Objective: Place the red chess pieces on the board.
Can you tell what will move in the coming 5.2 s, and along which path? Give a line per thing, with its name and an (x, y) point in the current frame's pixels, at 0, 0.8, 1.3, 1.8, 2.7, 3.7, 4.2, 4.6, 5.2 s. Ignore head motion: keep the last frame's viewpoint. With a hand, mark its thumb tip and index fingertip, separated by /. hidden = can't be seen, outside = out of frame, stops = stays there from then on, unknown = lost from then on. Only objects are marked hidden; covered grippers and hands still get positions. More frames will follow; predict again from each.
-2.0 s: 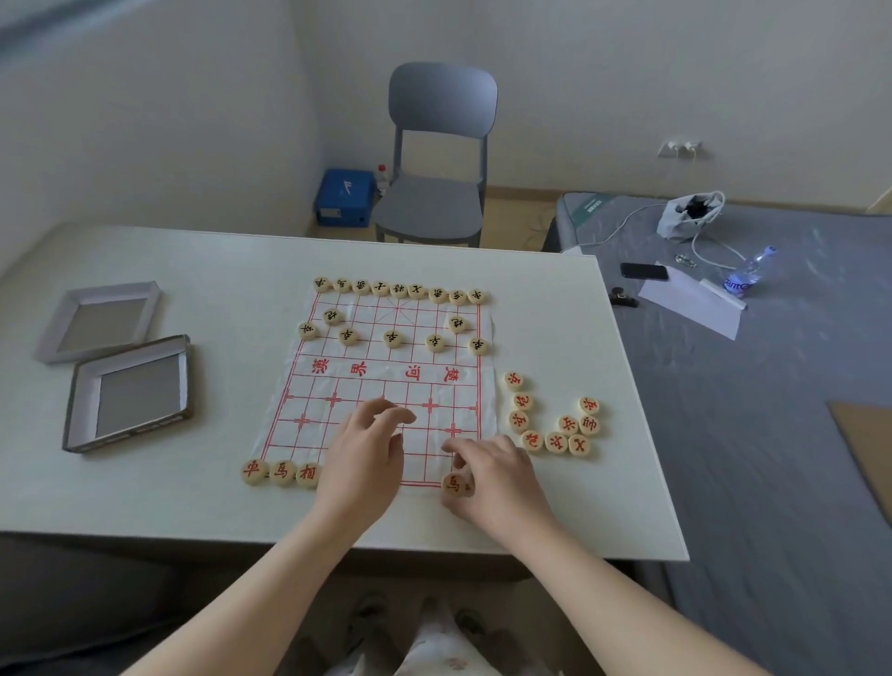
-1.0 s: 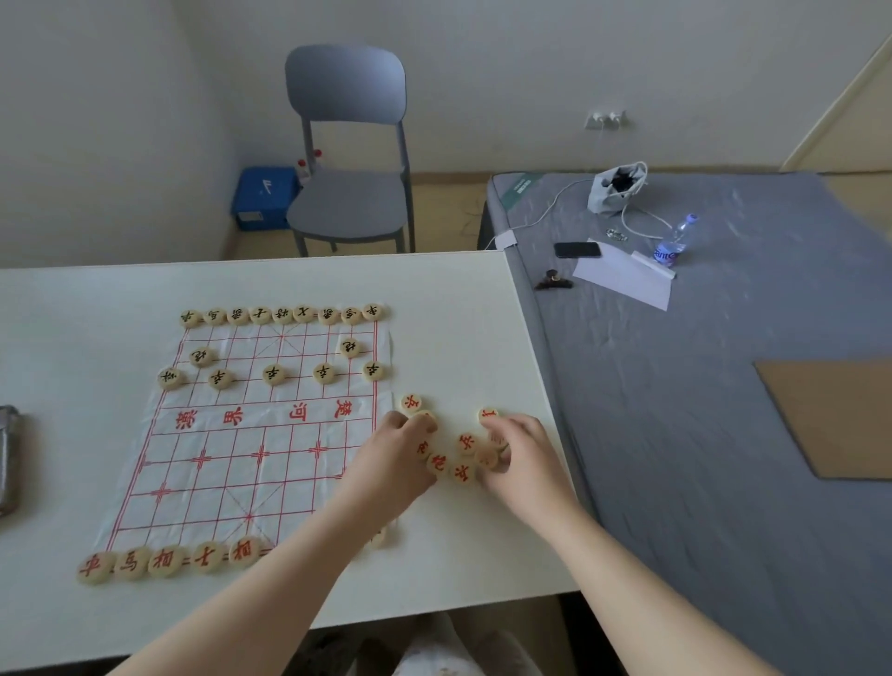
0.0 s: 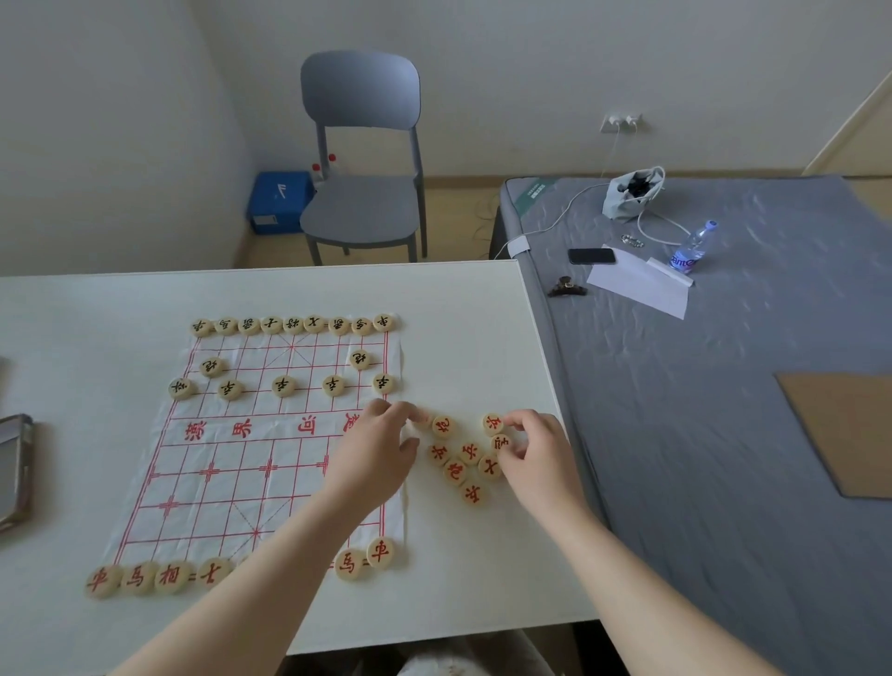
left hand: (411, 428)/(419, 408) (432, 467)/(445, 444) (431, 465)/(444, 443) (420, 455)/(432, 432) (418, 457)/(430, 434) (408, 460)/(418, 436) (412, 460)/(421, 435) (396, 454)/(405, 432) (395, 461)/(404, 438)
right hand: (503, 440)/(495, 418) (505, 465)/(500, 437) (507, 475)/(498, 445) (524, 463)/(516, 430) (497, 458)/(490, 425) (495, 472)/(489, 437) (491, 480)/(487, 457) (493, 475)/(473, 449) (494, 477)/(496, 457)

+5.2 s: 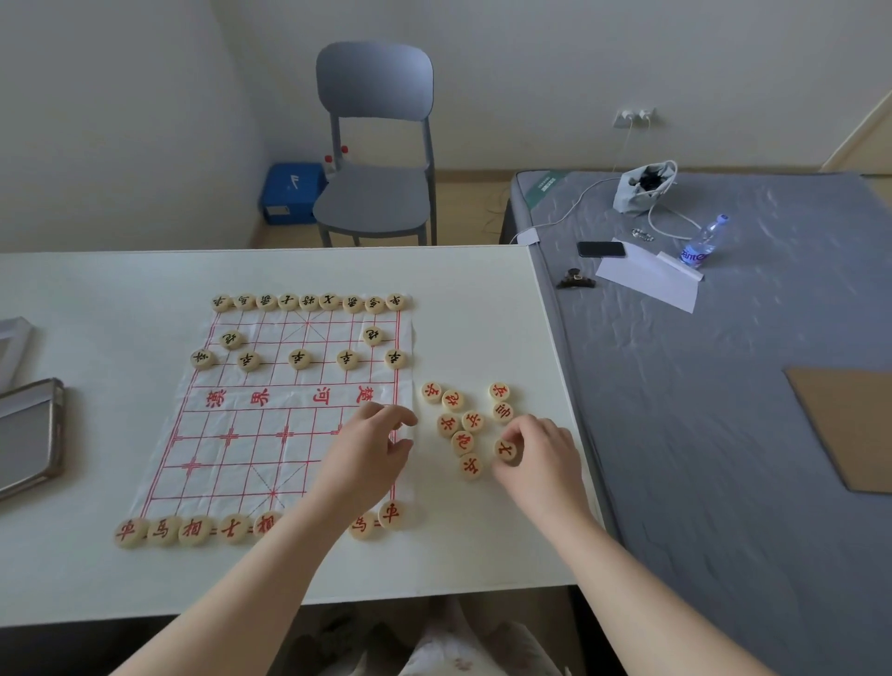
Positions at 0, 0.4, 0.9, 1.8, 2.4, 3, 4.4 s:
red advisor chess piece: (507, 450) (515, 444) (516, 446) (515, 433) (514, 433) (514, 432) (526, 444)
red soldier chess piece: (431, 392) (431, 392) (431, 392) (432, 390) (436, 402) hidden (427, 416)
left hand: (405, 429)/(414, 409) (428, 432)/(437, 411) (466, 486)/(480, 427) (409, 408)/(419, 379) (416, 402)/(433, 369) (446, 391)/(454, 369) (426, 413)/(449, 384)
right hand: (501, 449)/(503, 429) (509, 445)/(509, 421) (511, 448)/(508, 423) (504, 436)/(504, 394) (501, 435)/(498, 395) (502, 434)/(499, 395) (518, 447)/(513, 409)

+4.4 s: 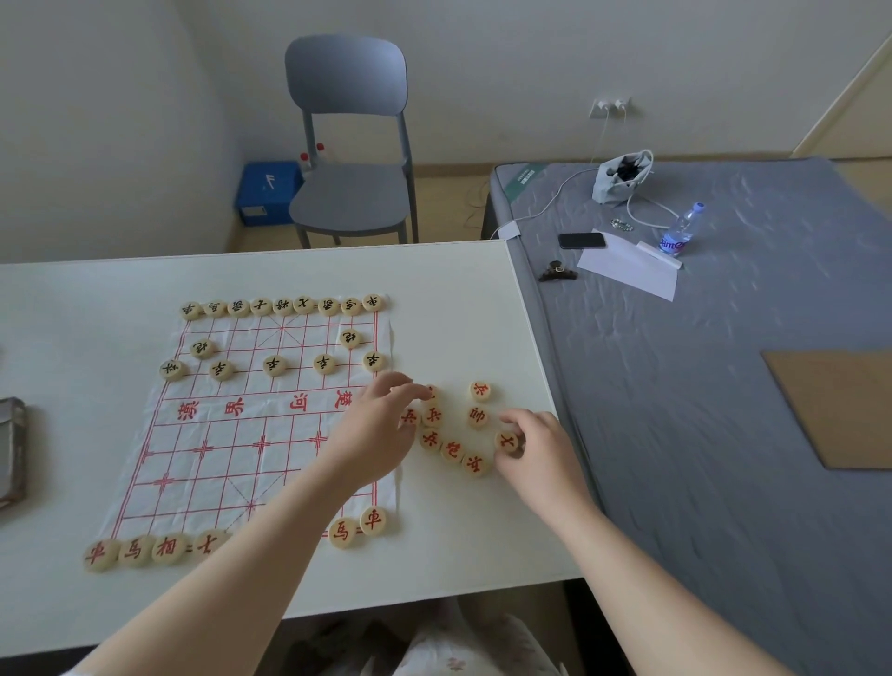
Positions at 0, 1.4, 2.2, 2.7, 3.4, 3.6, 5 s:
red elephant chess piece: hidden hidden (245, 536) (308, 534) hidden hidden hidden
red general chess piece: (478, 415) (476, 419) (318, 489) (345, 487) (223, 552) (224, 546) (240, 539)
red advisor chess piece: (509, 442) hidden (487, 450) (487, 450) (487, 450) (487, 450) (492, 443)
left hand: (407, 415)/(429, 384) (337, 421)/(360, 397) (255, 535)/(271, 493) (317, 536)/(324, 455) (168, 504)/(189, 460) (190, 513)/(206, 470) (419, 425)/(430, 403)
right hand: (501, 445)/(495, 407) (472, 414)/(463, 395) (325, 477)/(332, 443) (347, 474)/(355, 438) (216, 551)/(227, 485) (223, 537)/(222, 486) (482, 446)/(484, 423)

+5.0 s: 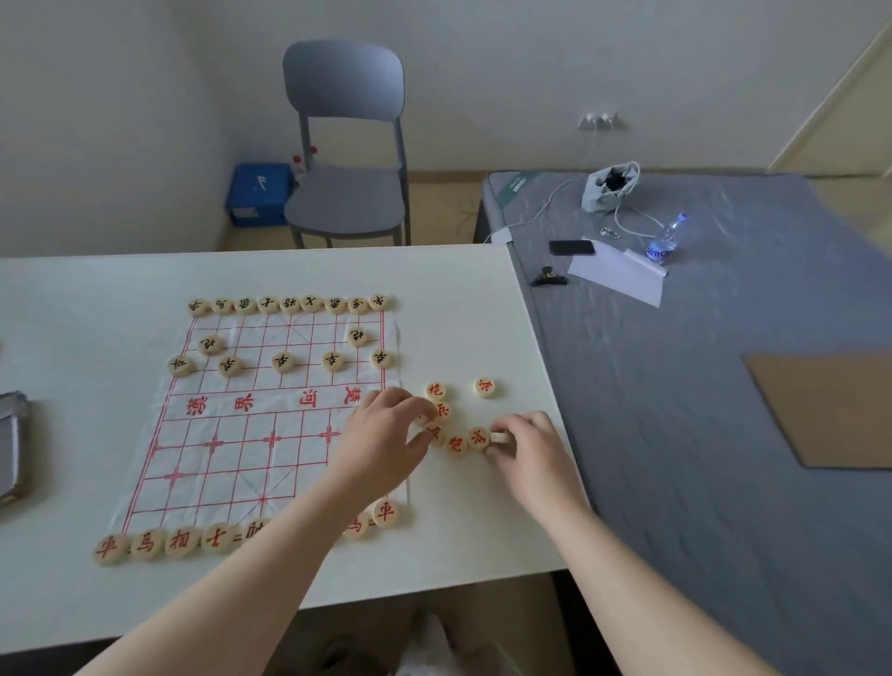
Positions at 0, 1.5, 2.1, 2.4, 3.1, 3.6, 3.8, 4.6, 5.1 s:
red advisor chess piece: (499, 438) (513, 473) (434, 419) (364, 412) (286, 512) (289, 533) stops
red soldier chess piece: (478, 438) (478, 438) (478, 438) (468, 432) hidden hidden hidden (459, 434) (462, 434)
left hand: (430, 420)/(440, 399) (522, 476)/(525, 437) (446, 416)/(443, 398) (374, 407)/(370, 390) (306, 503)/(315, 447) (328, 537)/(335, 480) (336, 525)/(336, 492) (396, 518)/(397, 474) (400, 453)/(400, 432)
right hand: (489, 441)/(490, 419) (566, 456)/(545, 422) (513, 431)/(494, 409) (458, 437)/(453, 407) (440, 436)/(440, 406) (438, 443)/(440, 413) (440, 442)/(441, 411) (445, 439)/(443, 411) (458, 429)/(459, 400)

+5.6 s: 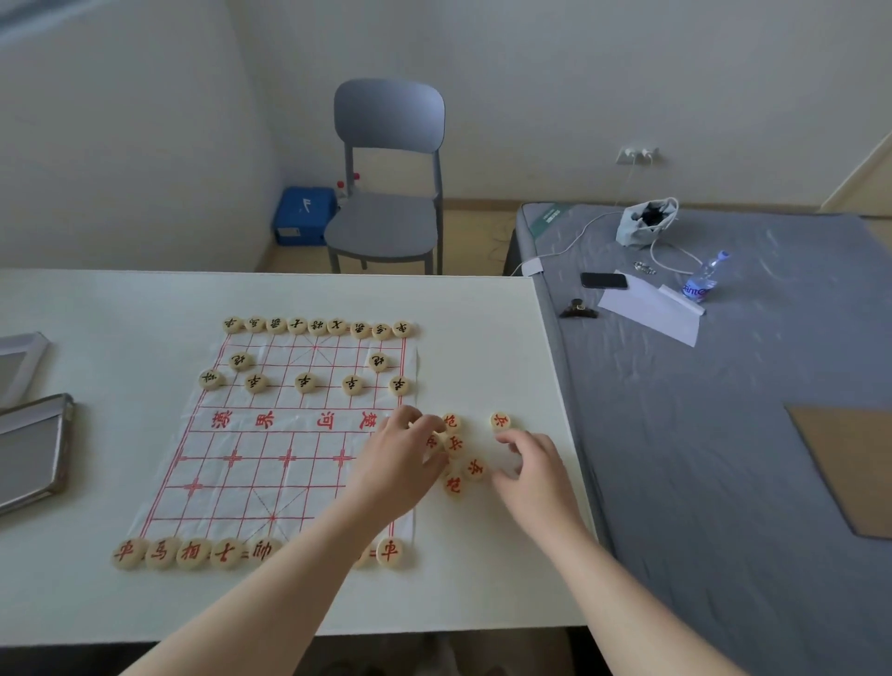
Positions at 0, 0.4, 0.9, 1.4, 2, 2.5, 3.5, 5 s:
red soldier chess piece: (432, 442) (434, 440) (434, 439) (385, 418) (364, 455) (359, 453) (339, 455) (339, 455)
red soldier chess piece: (475, 468) (477, 463) (490, 455) (452, 444) (396, 454) stops
red soldier chess piece: (500, 421) (500, 421) (500, 421) (500, 421) (500, 421) (500, 421) (500, 421) (509, 453)
left hand: (447, 440)/(446, 415) (435, 439)/(446, 424) (437, 439)/(446, 414) (398, 417)/(394, 399) (376, 453)/(375, 426) (365, 460)/(362, 433) (347, 458)/(351, 411) (469, 445)/(481, 423)
right hand: (494, 468)/(490, 431) (479, 468)/(465, 439) (481, 461)/(471, 427) (442, 457)/(439, 430) (386, 450)/(387, 422) (388, 450)/(386, 417) (391, 450)/(392, 414) (507, 463)/(495, 424)

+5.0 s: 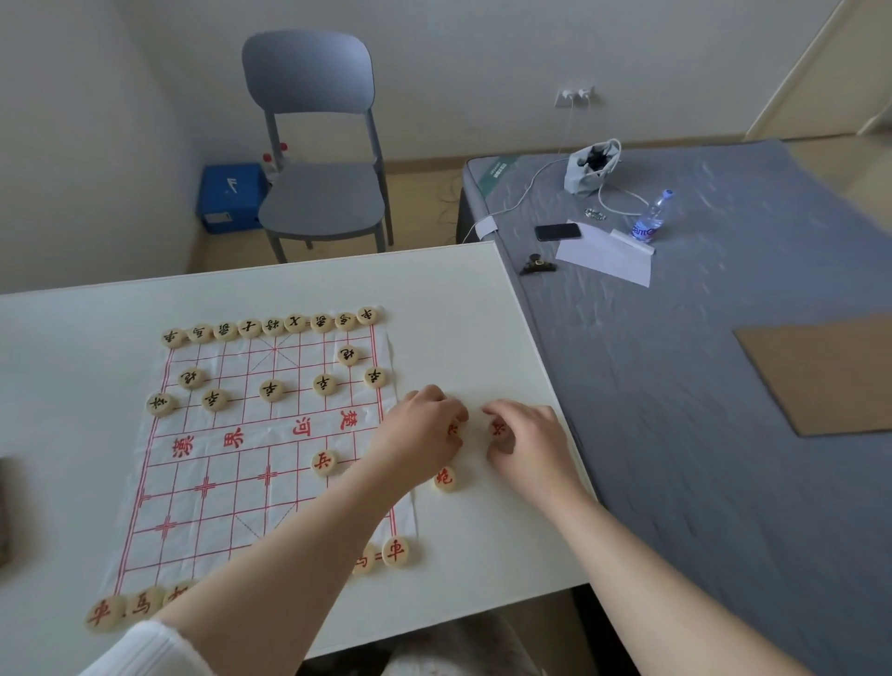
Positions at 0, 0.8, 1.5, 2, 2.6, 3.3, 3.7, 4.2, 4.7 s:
red soldier chess piece: (383, 452) (383, 452) (383, 452) (383, 452) (383, 452) (381, 446) (304, 432) (123, 477) (139, 497)
red soldier chess piece: (454, 428) (321, 421) (196, 481) stops
red soldier chess piece: (499, 428) (402, 429) (264, 474) stops
red soldier chess piece: hidden hidden (414, 455) (414, 455) (421, 457) (428, 459) (389, 439) (274, 445) (253, 455)
left hand: (458, 427)/(466, 402) (333, 417)/(335, 400) (208, 467)/(216, 428) (210, 476)/(212, 447) (332, 443)/(343, 410) (392, 439)/(388, 412) (315, 428)/(315, 400) (131, 472)/(135, 445) (149, 501)/(161, 457)
right hand: (498, 438)/(480, 401) (390, 440)/(398, 415) (238, 480)/(257, 439) (252, 474)/(260, 450) (397, 438)/(396, 411) (420, 447)/(434, 429) (381, 442)/(392, 421) (271, 447)/(284, 418) (251, 459)/(265, 431)

